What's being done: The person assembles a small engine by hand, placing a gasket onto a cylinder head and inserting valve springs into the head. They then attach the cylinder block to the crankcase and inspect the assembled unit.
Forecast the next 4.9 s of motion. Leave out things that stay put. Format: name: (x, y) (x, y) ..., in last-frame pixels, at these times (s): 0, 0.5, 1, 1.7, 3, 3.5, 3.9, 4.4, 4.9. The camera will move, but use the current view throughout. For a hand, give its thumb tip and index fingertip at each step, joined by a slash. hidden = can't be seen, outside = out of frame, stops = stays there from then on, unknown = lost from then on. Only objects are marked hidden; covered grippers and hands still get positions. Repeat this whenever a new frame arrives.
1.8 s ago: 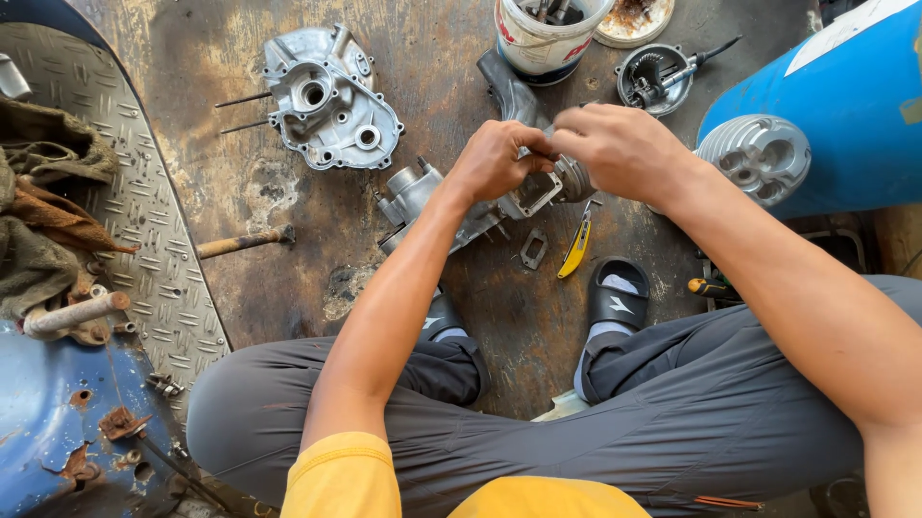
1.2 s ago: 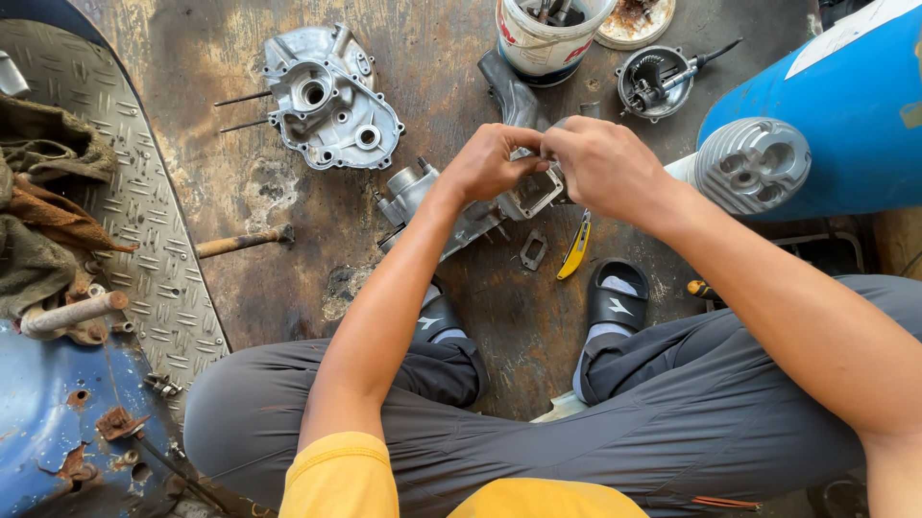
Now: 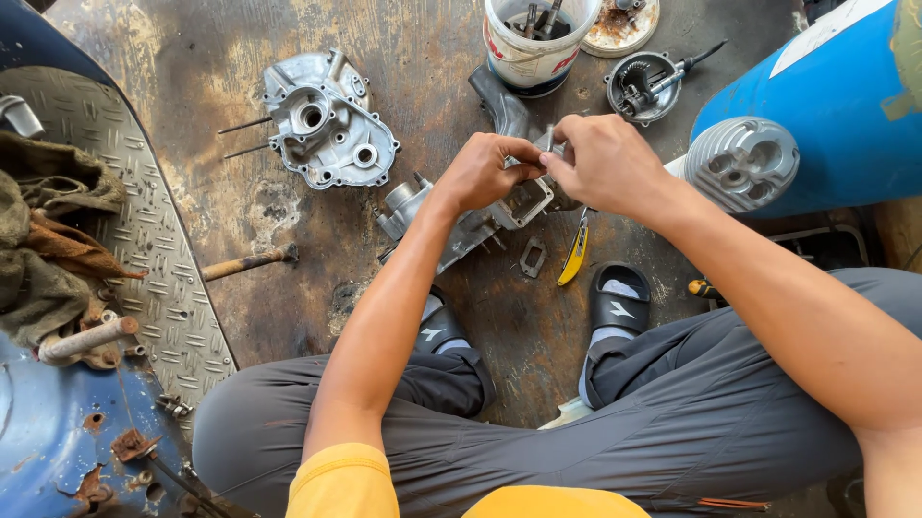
steel L-shaped hex key: (549, 144) (548, 160) (549, 162) (550, 165) hidden hidden (523, 163) stops
right hand: (552, 157)/(559, 142) (566, 168)/(558, 143) (553, 151)/(583, 173) (580, 171)/(553, 134) (551, 163)/(566, 153) (547, 152)/(551, 147) (541, 163)/(540, 147) (544, 168)/(545, 143) (544, 167)/(544, 160)

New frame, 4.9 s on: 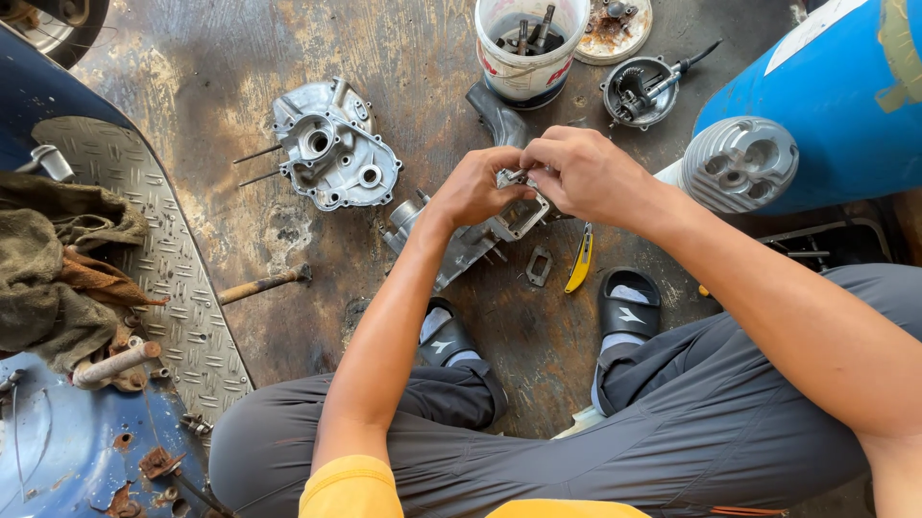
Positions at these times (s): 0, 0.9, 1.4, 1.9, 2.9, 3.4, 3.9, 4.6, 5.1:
steel L-shaped hex key: (513, 177) (515, 173) (527, 177) (528, 181) (522, 218) (519, 228) hidden hidden hidden
left hand: (536, 196)/(533, 178) (536, 186)/(508, 179) (523, 193)/(530, 184) (518, 194)/(533, 191) (520, 216)/(521, 215) (518, 223)/(524, 221) (517, 223)/(517, 220) (515, 224)/(514, 225) (517, 225)/(503, 214)
right hand: (533, 176)/(533, 170) (526, 178)/(524, 162) (542, 173)/(534, 175) (550, 179)/(536, 181) (541, 213)/(528, 206) (535, 222)/(530, 218) (553, 209)/(541, 208) (518, 214)/(506, 213) (516, 214)/(539, 190)

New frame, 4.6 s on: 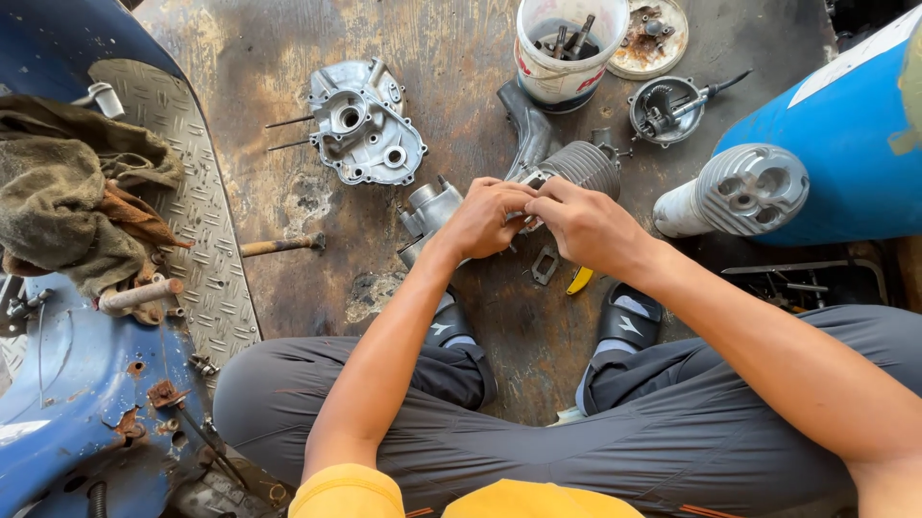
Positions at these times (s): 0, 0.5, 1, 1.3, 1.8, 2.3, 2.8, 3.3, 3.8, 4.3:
steel L-shaped hex key: hidden hidden (542, 216) (547, 207) (532, 214) (533, 212) (534, 210) (535, 207) (550, 174) hidden
left hand: (534, 224)/(533, 224) (536, 225)/(524, 212) (532, 221)/(529, 218) (538, 225)/(527, 212) (535, 225)/(534, 220) (541, 223)/(530, 211) (540, 226)/(538, 209) (540, 219)/(535, 210) (547, 223)/(532, 209) (555, 232)/(547, 203)
right hand: (542, 212)/(531, 209) (539, 212)/(564, 192) (562, 202)/(533, 204) (543, 222)/(541, 190) (547, 212)/(542, 209) (538, 205)/(561, 181) (546, 213)/(540, 209) (547, 212)/(544, 202) (569, 178)/(566, 172) (552, 211)/(549, 205)

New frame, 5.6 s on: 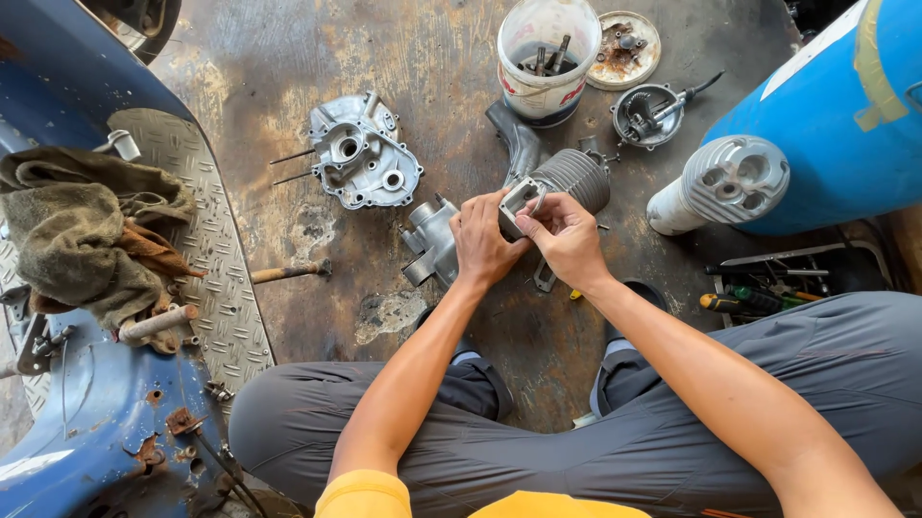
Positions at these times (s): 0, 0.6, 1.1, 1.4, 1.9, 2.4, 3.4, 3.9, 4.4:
rectangular aluminium intake housing: (523, 203) (522, 202) (519, 201) (496, 175) (493, 233) (501, 239) (507, 236) (510, 237) (518, 244)
steel L-shaped hex key: (536, 206) (529, 212) (622, 143) (630, 139) (554, 160) (549, 173) (565, 182) (559, 187) (550, 193)
left hand: (529, 236)/(508, 189) (529, 234)/(505, 186) (533, 230)/(500, 178) (516, 214)/(474, 145) (505, 267)/(476, 197) (509, 267)/(488, 205) (519, 270)/(494, 201) (522, 270)/(500, 203) (525, 276)/(506, 212)
right hand: (523, 218)/(528, 204) (523, 214)/(523, 205) (615, 135)/(610, 140) (633, 125)/(626, 127) (559, 177)/(549, 180) (547, 187)/(537, 193) (544, 207)/(553, 203) (534, 222)/(549, 208) (528, 228)/(543, 213)

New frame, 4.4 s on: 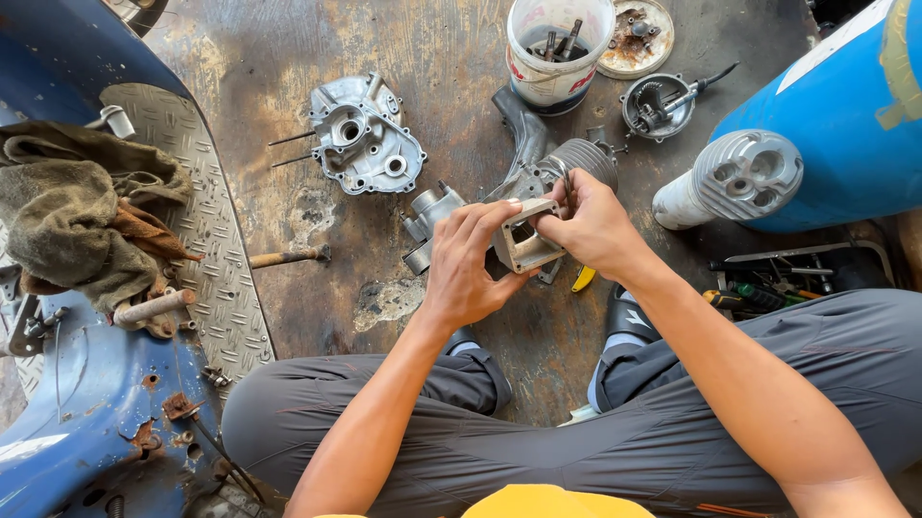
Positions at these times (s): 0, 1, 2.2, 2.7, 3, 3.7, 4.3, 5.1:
rectangular aluminium intake housing: (530, 235) (526, 234) (526, 241) (514, 234) (512, 233) (517, 236) (528, 172) (565, 130)
steel L-shaped hex key: (565, 183) (579, 182) (545, 190) (531, 186) (526, 187) (532, 200) (662, 103) (683, 30)
left hand: (536, 267)/(520, 201) (547, 277)/(509, 203) (499, 223)/(505, 221) (516, 226)/(509, 224) (513, 222)/(507, 225) (503, 214)/(502, 219) (506, 149)/(510, 160) (542, 108)/(543, 115)
right hand: (540, 218)/(556, 203) (541, 210)/(567, 196) (542, 215)/(542, 206) (533, 231)/(544, 210) (532, 230)/(543, 212) (537, 214)/(540, 207) (659, 121)/(660, 122) (670, 49)/(666, 46)

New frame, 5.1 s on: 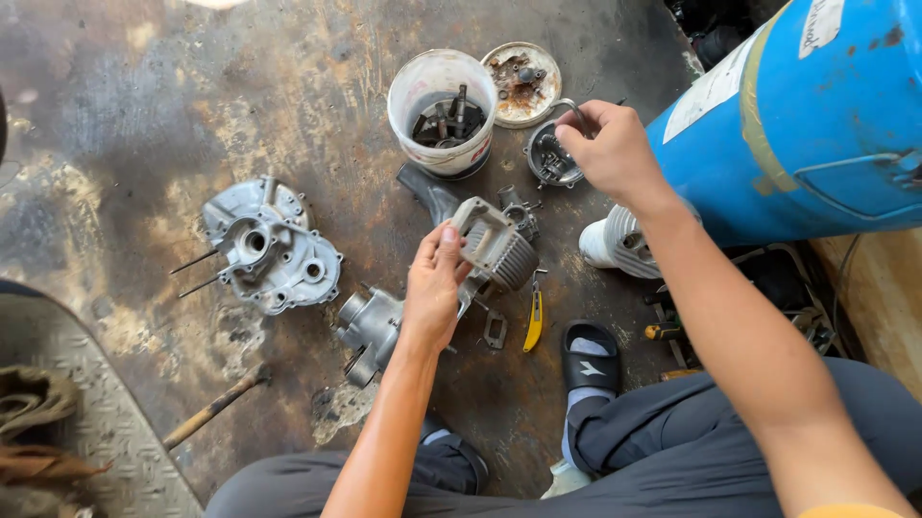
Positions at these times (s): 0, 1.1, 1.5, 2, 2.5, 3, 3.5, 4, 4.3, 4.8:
rectangular aluminium intake housing: (481, 237) (512, 261) (513, 262) (511, 262) (516, 260) (515, 256) (510, 254) (516, 248) (454, 221) (466, 171)
steel L-shaped hex key: (571, 111) (521, 287) (522, 291) (519, 292) (523, 284) (524, 276) (532, 253) (524, 260) (619, 175) (567, 111)
left hand: (450, 228)/(455, 220) (489, 281)/(482, 241) (494, 283)/(488, 241) (490, 282)/(485, 246) (497, 284)/(490, 244) (494, 280)/(487, 239) (476, 262)/(478, 230) (482, 262)/(483, 229) (420, 241)/(428, 210) (434, 184)/(449, 173)
right hand: (563, 134)/(559, 126) (525, 312)/(520, 287) (518, 318)/(522, 286) (515, 317)/(523, 294) (526, 289)/(538, 291) (526, 283)/(537, 284) (525, 277)/(522, 270) (531, 278)/(528, 259) (622, 195)/(600, 181) (569, 125)/(559, 119)

